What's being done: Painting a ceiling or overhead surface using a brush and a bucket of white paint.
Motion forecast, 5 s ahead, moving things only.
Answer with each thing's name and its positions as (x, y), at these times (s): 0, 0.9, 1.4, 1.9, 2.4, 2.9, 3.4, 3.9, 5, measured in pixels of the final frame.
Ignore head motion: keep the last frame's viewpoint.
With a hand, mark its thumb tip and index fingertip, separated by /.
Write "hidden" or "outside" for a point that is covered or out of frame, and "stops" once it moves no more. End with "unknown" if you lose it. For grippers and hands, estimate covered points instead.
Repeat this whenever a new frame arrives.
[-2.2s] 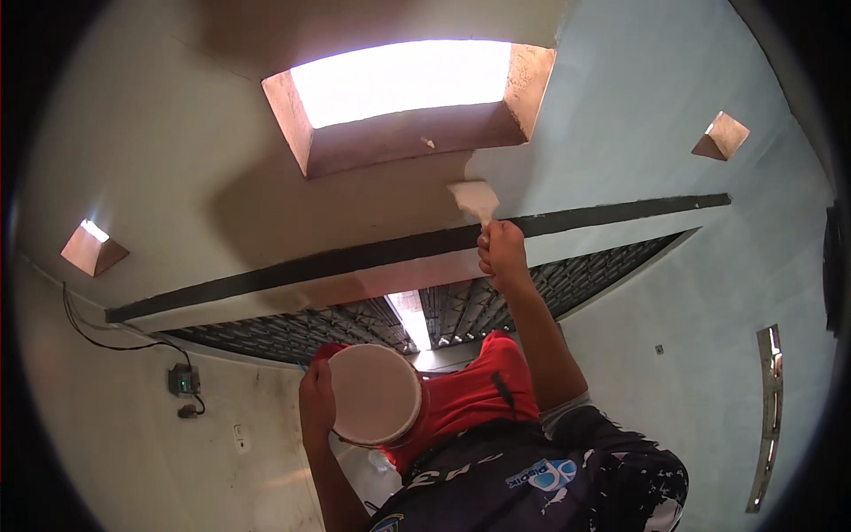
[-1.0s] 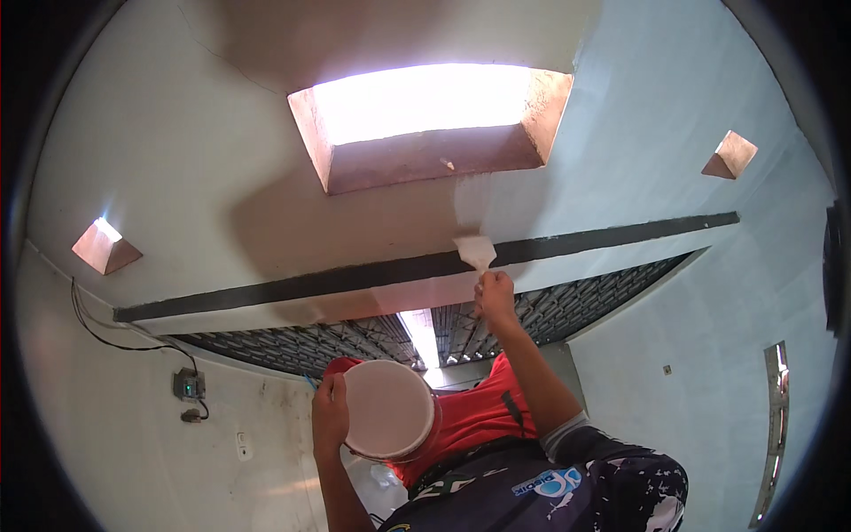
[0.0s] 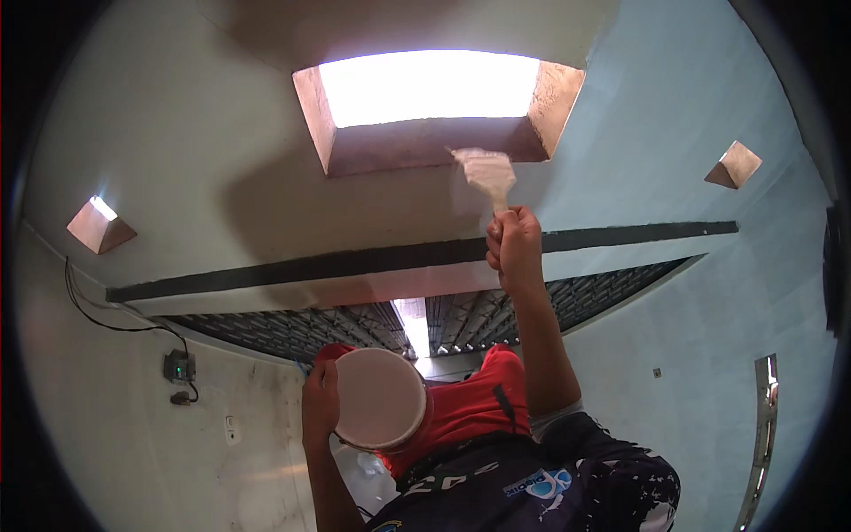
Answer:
paintbrush: (492, 178) (484, 208) (472, 252) (468, 238) (468, 227) (483, 233) (475, 249) (480, 247) (483, 248)
right hand: (500, 207)/(500, 211) (490, 226)/(491, 232) (480, 258)/(479, 263) (480, 237)/(478, 238) (481, 204)/(484, 206) (496, 240)/(497, 246) (480, 254)/(482, 260) (486, 260)/(487, 265) (492, 261)/(492, 266)

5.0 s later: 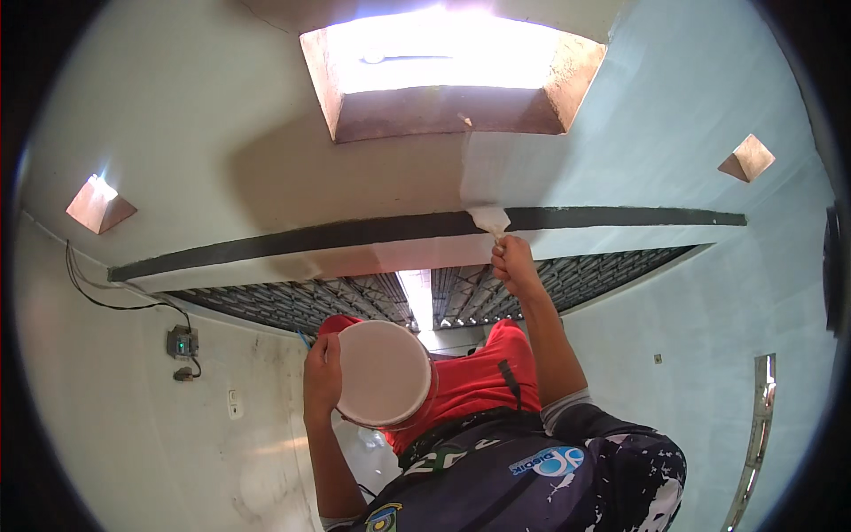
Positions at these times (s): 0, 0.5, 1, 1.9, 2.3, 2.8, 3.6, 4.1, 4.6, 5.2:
paintbrush: (492, 221) (493, 223) (508, 220) (517, 187) (507, 206) (487, 204) (480, 220) (514, 153) (540, 190) (567, 220)
right hand: (500, 234)/(501, 240) (500, 235)/(501, 241) (516, 235)/(517, 240) (526, 205)/(527, 210) (517, 228)/(515, 231) (492, 213)/(492, 218) (482, 230)/(483, 235) (531, 195)/(527, 199) (549, 202)/(549, 208) (577, 238)/(578, 247)

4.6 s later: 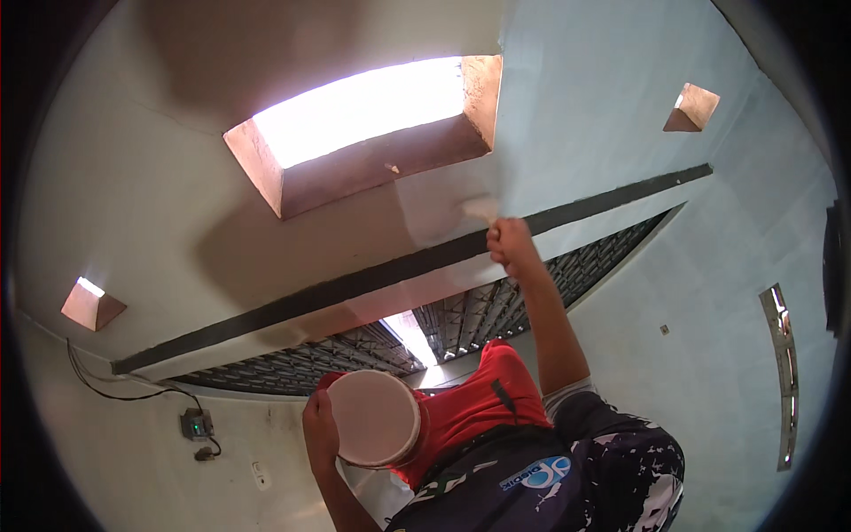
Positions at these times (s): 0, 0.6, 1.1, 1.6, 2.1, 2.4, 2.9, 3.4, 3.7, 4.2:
paintbrush: (484, 210) (519, 231) (528, 144) (523, 209) (510, 231) (522, 175) outside outside (489, 34) outside
right hand: (495, 219)/(497, 225) (535, 245)/(537, 253) (551, 157)/(554, 167) (540, 222)/(543, 232) (519, 235)/(521, 242) (539, 187)/(541, 196) (605, 24)/(612, 41) outside (512, 85)/(515, 54) outside

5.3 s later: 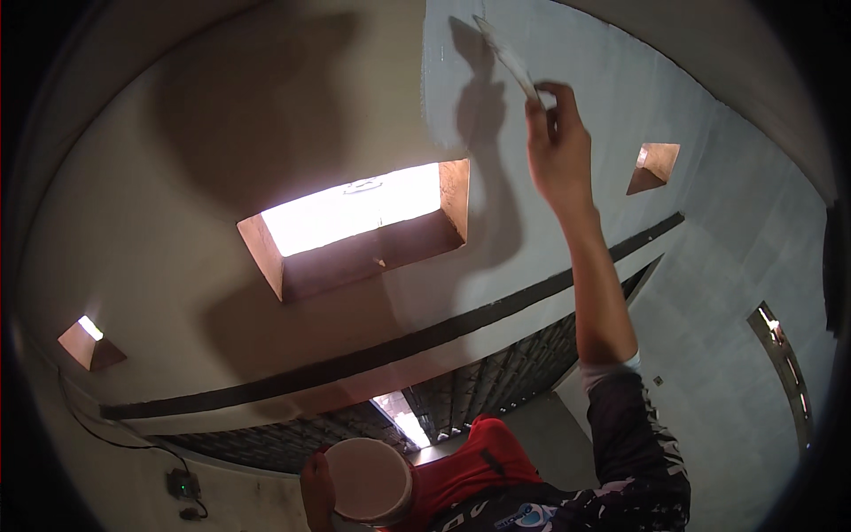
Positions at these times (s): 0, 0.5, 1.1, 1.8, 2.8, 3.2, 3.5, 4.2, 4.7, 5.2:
paintbrush: (511, 63) (482, 123) (490, 43) (475, 134) (473, 161) (478, 196) (468, 194) (478, 181) (474, 167) (478, 158)
right hand: (533, 100)/(535, 95) (503, 154)/(507, 148) (514, 78)/(519, 71) (494, 167)/(497, 157) (493, 218)/(495, 204) (492, 238)/(493, 221) (484, 230)/(486, 217) (490, 224)/(493, 215) (491, 211)/(493, 200) (495, 197)/(498, 188)

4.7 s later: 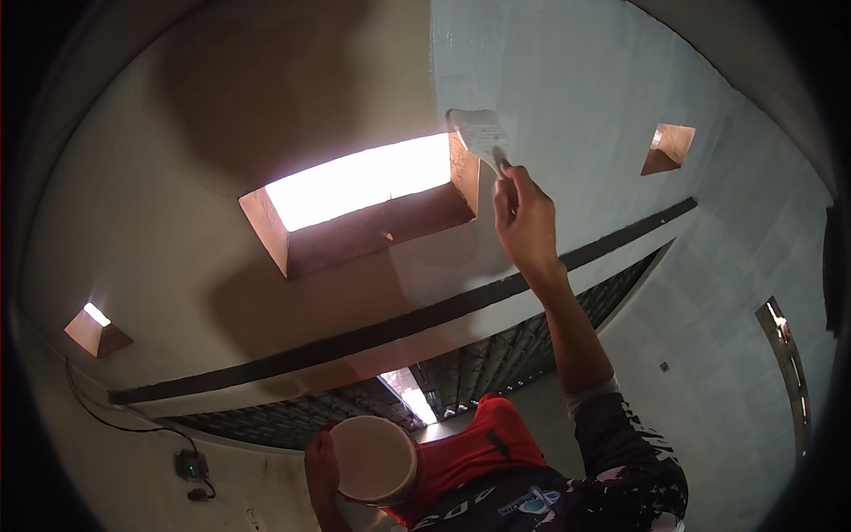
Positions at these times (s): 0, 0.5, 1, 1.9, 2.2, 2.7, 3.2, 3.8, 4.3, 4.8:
paintbrush: (485, 140) (489, 130) (517, 59) outside outside outside (443, 7) outside outside outside
right hand: (503, 184)/(505, 174) (506, 171)/(509, 161) (532, 106)/(537, 95) (510, 9)/(515, 1) (518, 4)/outside (487, 1)/outside (472, 20)/(475, 10) (449, 21)/(458, 17) (422, 12)/(432, 6) (409, 2)/outside

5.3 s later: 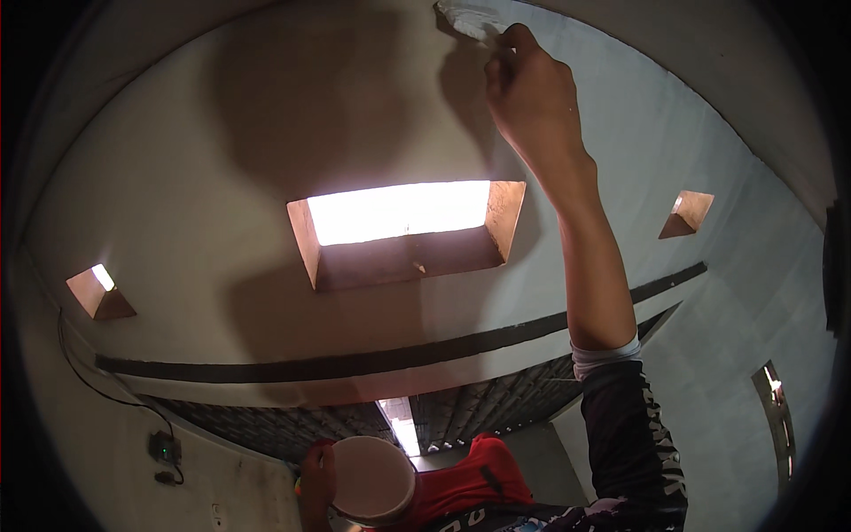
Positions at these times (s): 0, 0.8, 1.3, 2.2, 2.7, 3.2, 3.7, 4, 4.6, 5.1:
paintbrush: (477, 25) (476, 132) (490, 67) (488, 172) (478, 35) (491, 49) (463, 192) (525, 79) (497, 233) (496, 175)
right hand: (493, 50)/(500, 39) (500, 162)/(505, 159) (514, 104)/(519, 98) (507, 206)/(512, 200) (503, 68)/(508, 62) (509, 91)/(515, 84) (478, 228)/(484, 216) (546, 122)/(551, 118) (511, 256)/(515, 250) (507, 223)/(509, 203)

